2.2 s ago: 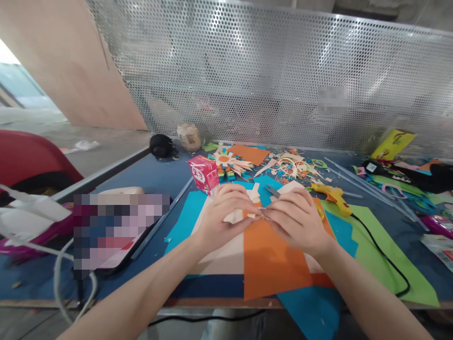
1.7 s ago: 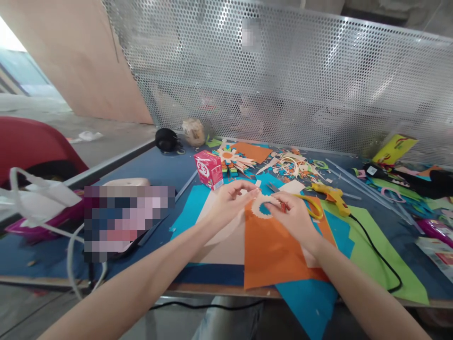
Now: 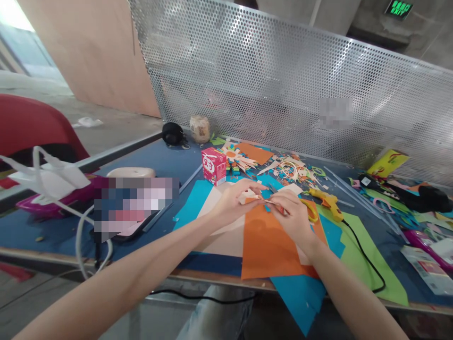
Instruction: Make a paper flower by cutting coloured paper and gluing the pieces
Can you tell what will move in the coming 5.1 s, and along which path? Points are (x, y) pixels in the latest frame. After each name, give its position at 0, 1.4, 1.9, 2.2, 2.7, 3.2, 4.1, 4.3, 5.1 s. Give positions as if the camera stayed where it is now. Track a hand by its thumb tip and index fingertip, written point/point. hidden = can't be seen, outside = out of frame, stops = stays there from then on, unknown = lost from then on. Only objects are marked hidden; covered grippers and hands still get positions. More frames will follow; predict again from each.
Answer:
beige serrated paper ring: (262, 200) (259, 201) (262, 205) (265, 204) (269, 208) (268, 211) (265, 204) stops
left hand: (262, 200)/(265, 190) (257, 201)/(265, 189) (257, 187)/(258, 176) (259, 187)/(260, 175) (261, 196)/(263, 176) (262, 201)/(262, 177) (261, 194)/(262, 178) stops
right hand: (268, 204)/(265, 206) (269, 205)/(267, 205) (267, 201)/(278, 211) (270, 198)/(274, 207) (270, 199)/(272, 207) (268, 202)/(268, 209) (271, 200)/(278, 209) (271, 199)/(279, 209) (267, 201)/(269, 204)

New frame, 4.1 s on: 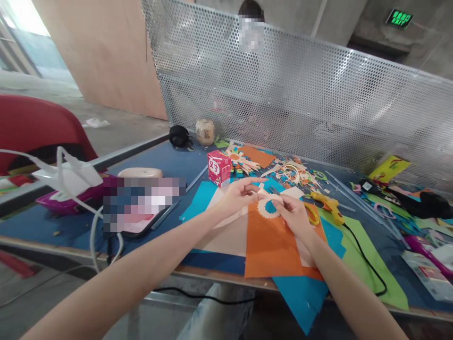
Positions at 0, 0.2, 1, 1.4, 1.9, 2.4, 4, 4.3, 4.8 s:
beige serrated paper ring: (268, 206) (269, 207) (268, 205) (268, 209) (273, 202) (271, 197) (271, 237) stops
narrow beige paper strips: hidden hidden hidden hidden hidden hidden hidden (261, 190) (254, 181)
left hand: (265, 196)/(266, 181) (265, 196)/(265, 182) (265, 194)/(266, 183) (267, 198)/(265, 188) (268, 197)/(265, 187) (264, 199)/(268, 187) (255, 199)/(257, 188) (261, 196)/(259, 185) (257, 180)/(255, 177)
right hand: (274, 201)/(281, 211) (274, 201)/(281, 211) (270, 203)/(271, 205) (268, 203)/(266, 204) (269, 200)/(269, 204) (275, 201)/(274, 201) (269, 210)/(265, 206) (275, 198)/(270, 198) (293, 189)/(288, 192)

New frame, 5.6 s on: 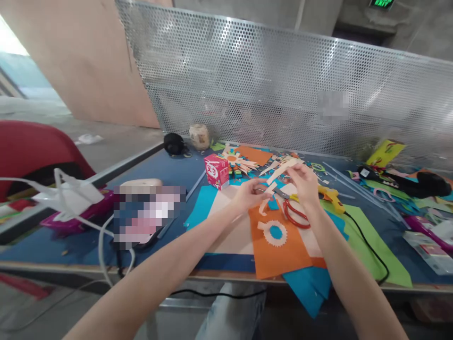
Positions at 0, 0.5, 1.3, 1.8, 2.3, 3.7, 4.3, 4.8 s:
narrow beige paper strips: (277, 174) (265, 196) (266, 192) (269, 192) (267, 192) (270, 189) (263, 195) (266, 192)
left hand: (274, 196)/(270, 182) (267, 187)/(263, 179) (267, 184)/(266, 177) (272, 191)/(269, 176) (273, 191)/(269, 179) (273, 195)/(277, 194) (271, 196)/(270, 196) (271, 201)/(270, 201)
right hand: (288, 169)/(290, 170) (271, 193)/(274, 193) (271, 188)/(278, 189) (274, 187)/(282, 174) (273, 189)/(274, 180) (276, 185)/(276, 184) (269, 190)/(265, 187) (270, 190)/(266, 187)

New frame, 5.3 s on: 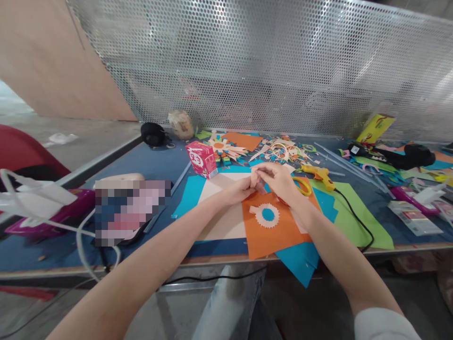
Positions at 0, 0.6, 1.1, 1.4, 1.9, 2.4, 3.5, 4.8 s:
red and yellow scissors: (296, 188) (296, 188) (296, 188) (296, 188) (296, 188) (296, 188) (289, 161) (297, 159)
narrow beige paper strips: (255, 177) (257, 175) (259, 169) (258, 169) (257, 169) (254, 165) (250, 162) (270, 149)
left hand: (257, 191)/(261, 193) (263, 188)/(265, 183) (261, 173)/(258, 182) (261, 173)/(259, 181) (258, 171)/(252, 181) (253, 168)/(252, 177) (250, 165)/(252, 172) (272, 151)/(266, 161)
right hand: (259, 173)/(252, 171) (261, 167)/(260, 167) (262, 166)/(260, 166) (262, 167)/(260, 168) (266, 164)/(263, 165) (300, 164)/(306, 164) (293, 170)/(306, 166) (295, 177)/(303, 177)

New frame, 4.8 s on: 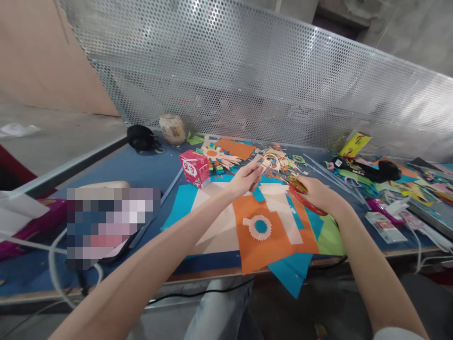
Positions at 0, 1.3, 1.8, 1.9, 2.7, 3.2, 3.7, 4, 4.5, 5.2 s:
red and yellow scissors: (292, 184) (305, 169) (303, 169) (302, 169) (295, 186) (310, 175) (308, 173) (305, 171) (304, 167) (288, 194)
narrow beige paper strips: (265, 164) (285, 158) (284, 158) (282, 160) (255, 163) (284, 154) (285, 155) (283, 155) (283, 153) (253, 166)
left hand: (267, 166)/(260, 175) (285, 159)/(280, 164) (282, 160)/(278, 165) (280, 161)/(279, 165) (257, 164)/(253, 170) (283, 155)/(280, 161) (285, 156)/(280, 162) (284, 155)/(282, 161) (285, 153)/(283, 159) (256, 168)/(252, 174)
right hand: (286, 191)/(293, 190) (300, 177)/(303, 180) (298, 177)/(302, 182) (297, 176)/(302, 182) (281, 184)/(286, 186) (294, 178)/(299, 182) (295, 177)/(298, 182) (294, 177)/(295, 180) (293, 172)/(295, 179) (281, 192)/(288, 193)

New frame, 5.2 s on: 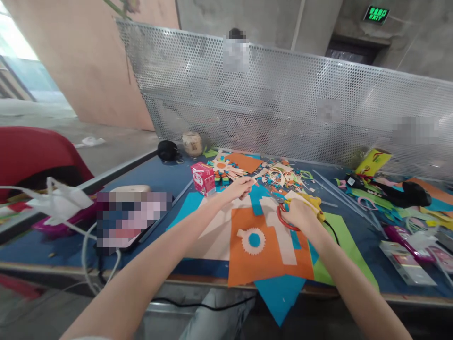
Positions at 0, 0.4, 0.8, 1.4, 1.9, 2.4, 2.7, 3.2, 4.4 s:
red and yellow scissors: (282, 210) (274, 214) stops
yellow glue gun: (314, 203) (314, 203) (314, 203) (314, 203) (314, 203) (310, 202) (329, 187) (306, 193) (315, 202)
narrow beige paper strips: (254, 179) (244, 190) (240, 185) hidden hidden hidden hidden (244, 189) (246, 193)
beige paper rectangle: (296, 198) (292, 199) (282, 198) (260, 197) (241, 196) stops
left hand: (257, 181)/(253, 187) (246, 190)/(242, 197) (242, 184)/(240, 191) (235, 179)/(236, 186) (234, 188)/(238, 191) (235, 187)/(237, 193) (236, 186)/(239, 191) (246, 186)/(244, 195) (241, 191)/(242, 192)
right hand: (281, 207)/(290, 209) (295, 204)/(301, 200) (303, 189)/(300, 188) (241, 186)/(240, 186) (249, 185)/(259, 195) (310, 209)/(316, 209) (329, 200)/(337, 196) (297, 188)/(299, 196) (254, 191)/(254, 191)

